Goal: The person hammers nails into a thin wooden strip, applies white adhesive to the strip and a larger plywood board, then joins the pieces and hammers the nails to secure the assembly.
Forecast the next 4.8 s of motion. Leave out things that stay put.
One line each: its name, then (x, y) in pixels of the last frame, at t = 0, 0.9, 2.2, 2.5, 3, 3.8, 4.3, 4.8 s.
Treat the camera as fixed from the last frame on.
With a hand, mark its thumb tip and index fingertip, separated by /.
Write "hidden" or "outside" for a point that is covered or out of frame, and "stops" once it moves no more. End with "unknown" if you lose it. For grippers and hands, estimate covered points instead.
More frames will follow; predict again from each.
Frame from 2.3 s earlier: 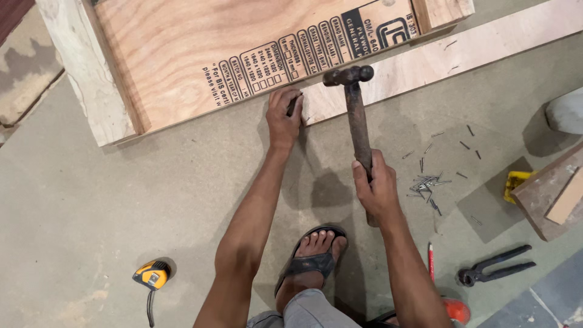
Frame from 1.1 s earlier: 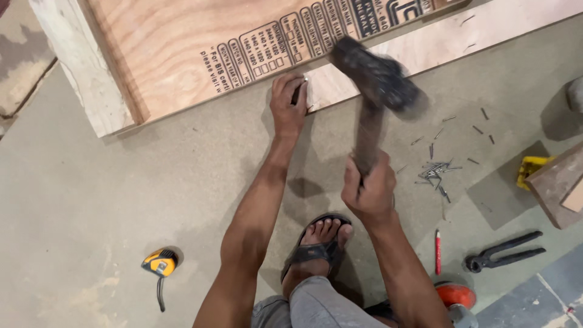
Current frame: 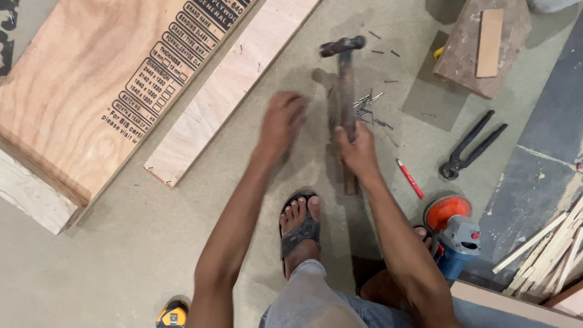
ball-peen hammer: (347, 109) (378, 108) (283, 125) (271, 123) (258, 130) (277, 123) (389, 97) (301, 112)
steel nail: hidden hidden hidden hidden hidden hidden (341, 92) (211, 124)
left hand: (298, 114)/(303, 102) (339, 89)/(342, 80) (220, 116)/(214, 113) (218, 117)/(213, 113) (223, 119)/(216, 115) (220, 123)/(210, 113) (339, 122)/(346, 115) (219, 113)/(215, 110)
right hand: (339, 126)/(342, 127) (366, 130)/(368, 134) (284, 145)/(290, 143) (278, 146)/(283, 139) (272, 155)/(275, 143) (283, 147)/(290, 142) (377, 117)/(381, 122) (298, 131)/(302, 132)

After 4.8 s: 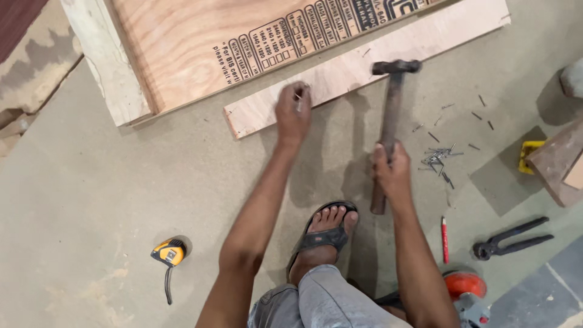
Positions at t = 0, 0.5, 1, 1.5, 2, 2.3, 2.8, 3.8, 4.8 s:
ball-peen hammer: (389, 130) (350, 120) (331, 117) (332, 116) (403, 125) (447, 142) (473, 155) (418, 147) (400, 135)
thin plywood strip: (366, 66) (366, 66) (366, 66) (366, 66) (305, 94) (288, 108) stops
steel nail: (299, 100) (294, 78) (293, 79) (266, 97) (237, 114) (220, 125) stops
left hand: (310, 93)/(308, 89) (294, 82)/(290, 76) (295, 85)/(289, 77) (294, 85)/(289, 77) (234, 115)/(230, 104) (376, 125)/(384, 115) (445, 121)/(455, 114) (357, 85)/(357, 79) (356, 92)/(355, 85)
right hand: (377, 146)/(378, 149) (344, 136)/(347, 139) (336, 135)/(344, 130) (335, 130)/(347, 127) (392, 144)/(398, 145) (433, 154)/(433, 160) (455, 165)/(452, 172) (406, 159)/(406, 162) (394, 156)/(402, 154)

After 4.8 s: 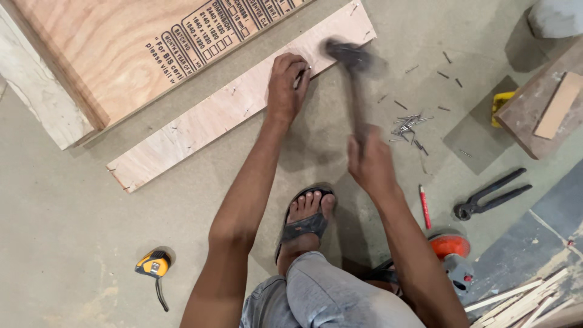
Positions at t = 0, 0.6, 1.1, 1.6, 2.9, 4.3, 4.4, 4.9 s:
ball-peen hammer: (358, 114) (406, 105) (440, 114) (376, 104) (342, 92) (384, 155) stops
thin plywood strip: (242, 98) (242, 98) (242, 98) (242, 98) (242, 98) (406, 52) (462, 35) (462, 35)
brown wooden slab: (547, 102) (547, 102) (547, 102) (547, 102) (547, 102) (547, 102) (547, 102) (490, 113)
small tan wood piece: (558, 105) (558, 105) (558, 105) (558, 105) (558, 105) (558, 105) (558, 105) (510, 108)
steel nail: (307, 68) (290, 85) (290, 85) (290, 85) hidden hidden hidden hidden
left hand: (308, 73)/(305, 65) (307, 90)/(308, 76) (377, 95)/(385, 88) (277, 65)/(273, 60) (275, 67)/(270, 59) (336, 78)/(330, 31) (375, 80)/(382, 36) (448, 134)/(466, 95)
right hand: (355, 137)/(363, 133) (389, 121)/(391, 124) (419, 125)/(415, 134) (364, 118)/(365, 123) (341, 128)/(347, 118) (438, 141)/(444, 142) (512, 129)/(543, 132) (478, 117)/(538, 93)

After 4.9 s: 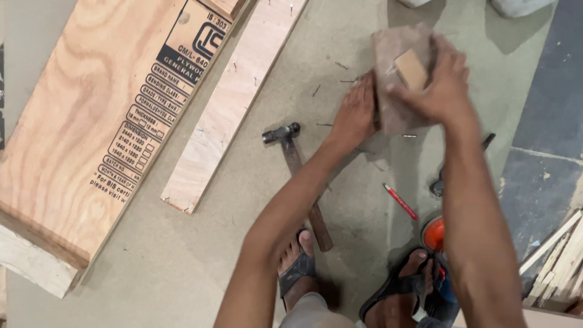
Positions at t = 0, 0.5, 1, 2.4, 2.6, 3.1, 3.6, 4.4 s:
thin plywood strip: (235, 93) (235, 93) (222, 113) (241, 123) stops
yellow tub of white adhesive: hidden (387, 94) (404, 87) (404, 87) (404, 87) (398, 87) (218, 103) (194, 110)
brown wooden slab: (405, 80) (438, 74) (469, 86) (465, 81) stops
small tan wood piece: (412, 70) (443, 77) (478, 84) (469, 87) stops
left hand: (380, 118)/(371, 76) (376, 120)/(365, 80) (273, 88)/(238, 55) (308, 122)/(301, 101) (360, 128)/(346, 91) (400, 121)/(364, 73) (250, 116)/(188, 109) (228, 126)/(164, 121)
right hand: (388, 95)/(441, 35) (419, 97)/(457, 50) (461, 90)/(524, 58) (399, 122)/(418, 86) (418, 131)/(423, 96) (465, 134)/(482, 101) (318, 20)/outside (299, 25)/outside

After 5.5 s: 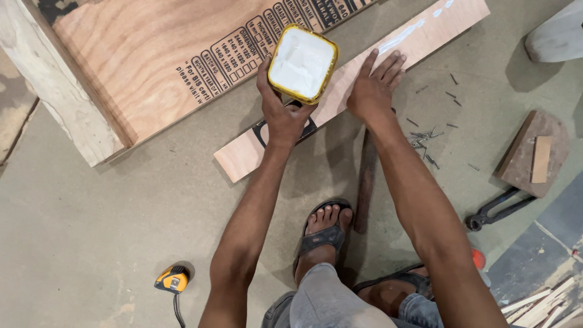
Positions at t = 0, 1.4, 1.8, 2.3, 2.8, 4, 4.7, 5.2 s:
yellow tub of white adhesive: (302, 66) (380, 42) (364, 59) (355, 53) (348, 55) (384, 61) (360, 52) (347, 53)
left hand: (321, 95)/(266, 58) (382, 82)/(348, 31) (369, 94)/(330, 48) (365, 88)/(318, 44) (361, 91)/(311, 46) (368, 99)/(358, 43) (368, 84)/(327, 35) (358, 87)/(312, 43)
right hand: (360, 93)/(379, 52) (429, 95)/(423, 67) (467, 55)/(484, 20) (435, 76)/(455, 35) (377, 105)/(410, 65) (379, 119)/(390, 66) (464, 45)/(487, 17) (417, 71)/(436, 39)

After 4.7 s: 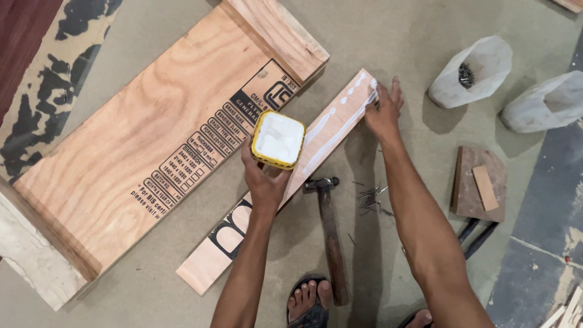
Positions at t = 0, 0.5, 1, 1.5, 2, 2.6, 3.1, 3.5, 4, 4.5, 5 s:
thin plywood strip: (290, 178) (290, 178) (290, 178) (292, 170) (315, 146) (306, 147) stops
yellow tub of white adhesive: (278, 140) (270, 143) (263, 148) (222, 159) (252, 154) (289, 149) (270, 143) (255, 155) (248, 159) (238, 161) (275, 161)
left hand: (295, 160)/(248, 134) (288, 164)/(239, 142) (283, 169)/(232, 149) (252, 179)/(188, 168) (277, 178)/(221, 156) (296, 177)/(269, 148) (289, 164)/(241, 143) (277, 174)/(226, 156) (271, 178)/(219, 162) (260, 179)/(210, 164) (285, 182)/(253, 159)
right hand: (370, 105)/(378, 83) (341, 133)/(346, 107) (306, 166)/(322, 133) (279, 212)/(252, 184) (309, 185)/(291, 138) (305, 194)/(299, 154) (337, 142)/(334, 117) (327, 131)/(325, 113) (304, 170)/(307, 140) (287, 192)/(281, 166) (288, 197)/(282, 159)

